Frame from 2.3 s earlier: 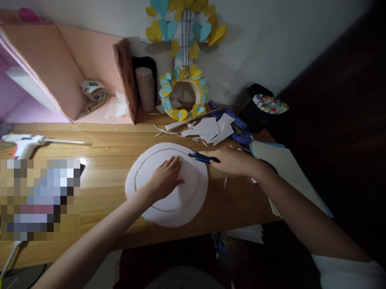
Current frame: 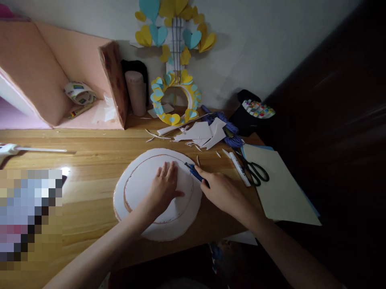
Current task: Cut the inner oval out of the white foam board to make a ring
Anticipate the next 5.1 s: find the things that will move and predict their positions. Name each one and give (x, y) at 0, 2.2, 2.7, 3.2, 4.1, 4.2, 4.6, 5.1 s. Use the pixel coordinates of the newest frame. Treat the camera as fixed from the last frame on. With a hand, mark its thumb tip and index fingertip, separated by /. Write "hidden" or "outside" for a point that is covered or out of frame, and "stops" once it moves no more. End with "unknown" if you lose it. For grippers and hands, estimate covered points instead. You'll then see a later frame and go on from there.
white oval foam board: (158, 193) (162, 193) (162, 193) (162, 193) (149, 198) (149, 178) (156, 206) (149, 202)
blue utility knife: (200, 177) (227, 179) (229, 182) stops
right hand: (205, 182)/(195, 167) (228, 182)/(231, 172) (215, 186)/(214, 177) (209, 191)/(205, 183) (193, 178)/(191, 174) (200, 169)/(198, 166) (206, 186)/(204, 191) (226, 176)/(233, 170)

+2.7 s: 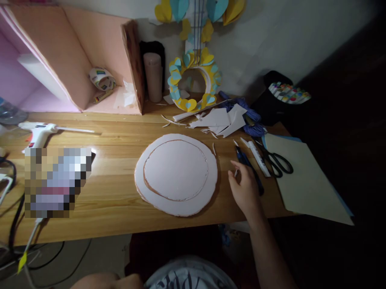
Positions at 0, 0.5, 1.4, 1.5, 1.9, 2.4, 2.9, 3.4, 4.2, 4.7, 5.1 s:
white oval foam board: (176, 174) (176, 174) (165, 177) (166, 158) (172, 184) (165, 182) (160, 178) (163, 178) (172, 179) stops
blue utility knife: (249, 168) (249, 168) (249, 168) (249, 168) (249, 168) (248, 171) (231, 162) (218, 186) (196, 143) stops
right hand: (231, 171)/(231, 162) (224, 174)/(220, 168) (209, 160)/(207, 157) (218, 150)/(216, 148) (224, 168)/(221, 173) (243, 163)/(250, 158) (230, 168)/(230, 157) (211, 178)/(208, 171) (199, 147)/(189, 136) (205, 144)/(192, 137) (201, 146)/(192, 136)

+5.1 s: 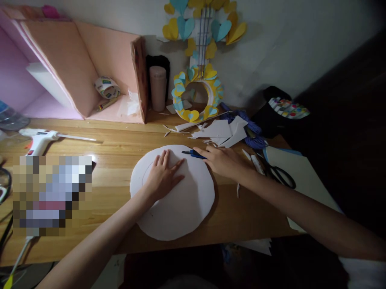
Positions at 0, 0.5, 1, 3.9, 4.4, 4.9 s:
white oval foam board: (173, 192) (173, 192) (172, 192) (193, 168) (192, 202) (186, 169)
blue utility knife: (198, 155) (196, 158) (200, 160) (259, 185) (259, 185) (268, 159)
left hand: (183, 175)/(184, 159) (183, 175)/(184, 159) (183, 175)/(184, 159) (166, 153)/(168, 157) (166, 143)/(174, 152) (155, 144)/(158, 148)

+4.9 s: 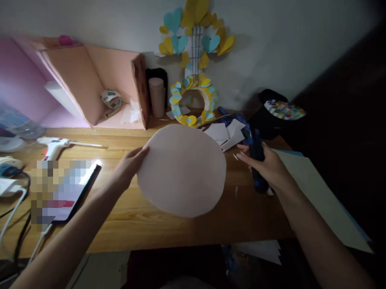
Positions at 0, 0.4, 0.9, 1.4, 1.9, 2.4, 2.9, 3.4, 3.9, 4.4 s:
white oval foam board: (182, 170) (185, 182) (185, 182) (178, 176) (181, 179) (182, 179) (182, 178) (184, 179) (185, 179) (187, 181)
blue utility knife: (258, 159) (227, 183) (220, 172) (184, 201) (183, 209) (182, 208) (183, 207) (187, 211) (190, 213) (192, 212)
left hand: (153, 148)/(156, 151) (150, 178)/(156, 183) (155, 187)/(161, 191) (158, 189)/(164, 191) (158, 191)/(160, 206) (160, 192)/(160, 208) (159, 193)/(162, 204) (161, 192)/(162, 206) stops
right hand: (235, 153)/(240, 147) (213, 178)/(220, 177) (212, 174)/(220, 167) (186, 206)/(184, 193) (186, 216)/(181, 197) (195, 215)/(183, 199) (198, 214)/(182, 199) (200, 215)/(184, 201) (205, 218)/(187, 204) (211, 218)/(189, 205)

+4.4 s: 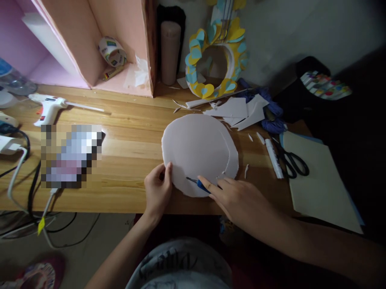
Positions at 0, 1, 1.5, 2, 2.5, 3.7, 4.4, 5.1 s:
white oval foam board: (200, 155) (204, 162) (197, 164) (195, 162) (196, 154) stops
blue utility knife: (203, 186) (228, 178) (215, 166) (207, 163) (199, 181) (189, 170) (191, 175) (211, 190)
left hand: (172, 164)/(171, 179) (175, 167)/(171, 175) (171, 167)/(176, 169) (176, 176)/(177, 178) (171, 161)/(167, 165) (174, 163)/(170, 169) (175, 162)/(171, 168) (171, 161)/(171, 166)
right hand: (220, 193)/(199, 179) (221, 177)/(217, 166) (207, 168)/(206, 157) (202, 167)/(199, 155) (198, 184)/(192, 168) (196, 175)/(184, 157) (203, 181)/(188, 163) (220, 198)/(205, 177)

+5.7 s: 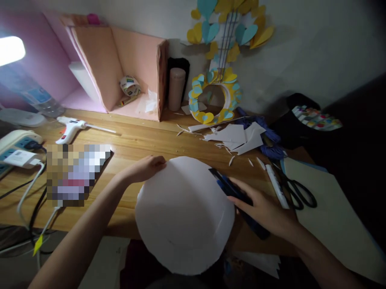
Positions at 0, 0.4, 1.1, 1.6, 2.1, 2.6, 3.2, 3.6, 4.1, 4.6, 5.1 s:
white oval foam board: (185, 214) (189, 211) (184, 219) (185, 220) (184, 220) (183, 219) (181, 209) (181, 203) (181, 206) stops
blue utility knife: (236, 197) (213, 187) (198, 170) (198, 171) (208, 174) (221, 185) (226, 183) (209, 163) (208, 163) (214, 168) (228, 180)
left hand: (165, 166)/(163, 171) (173, 164)/(171, 165) (178, 167)/(177, 166) (179, 167)/(178, 166) (178, 167)/(176, 167) (179, 167)/(178, 166) (172, 162)/(170, 163) (168, 149)/(164, 156) (183, 156)/(176, 158) stops
right hand: (229, 193)/(225, 176) (215, 191)/(207, 177) (209, 172)/(194, 164) (214, 172)/(194, 166) (221, 178)/(204, 168) (228, 190)/(215, 176) (231, 189)/(219, 173) (218, 165)/(204, 157) (214, 167)/(202, 157) (224, 172)/(209, 161) (234, 186)/(221, 170)

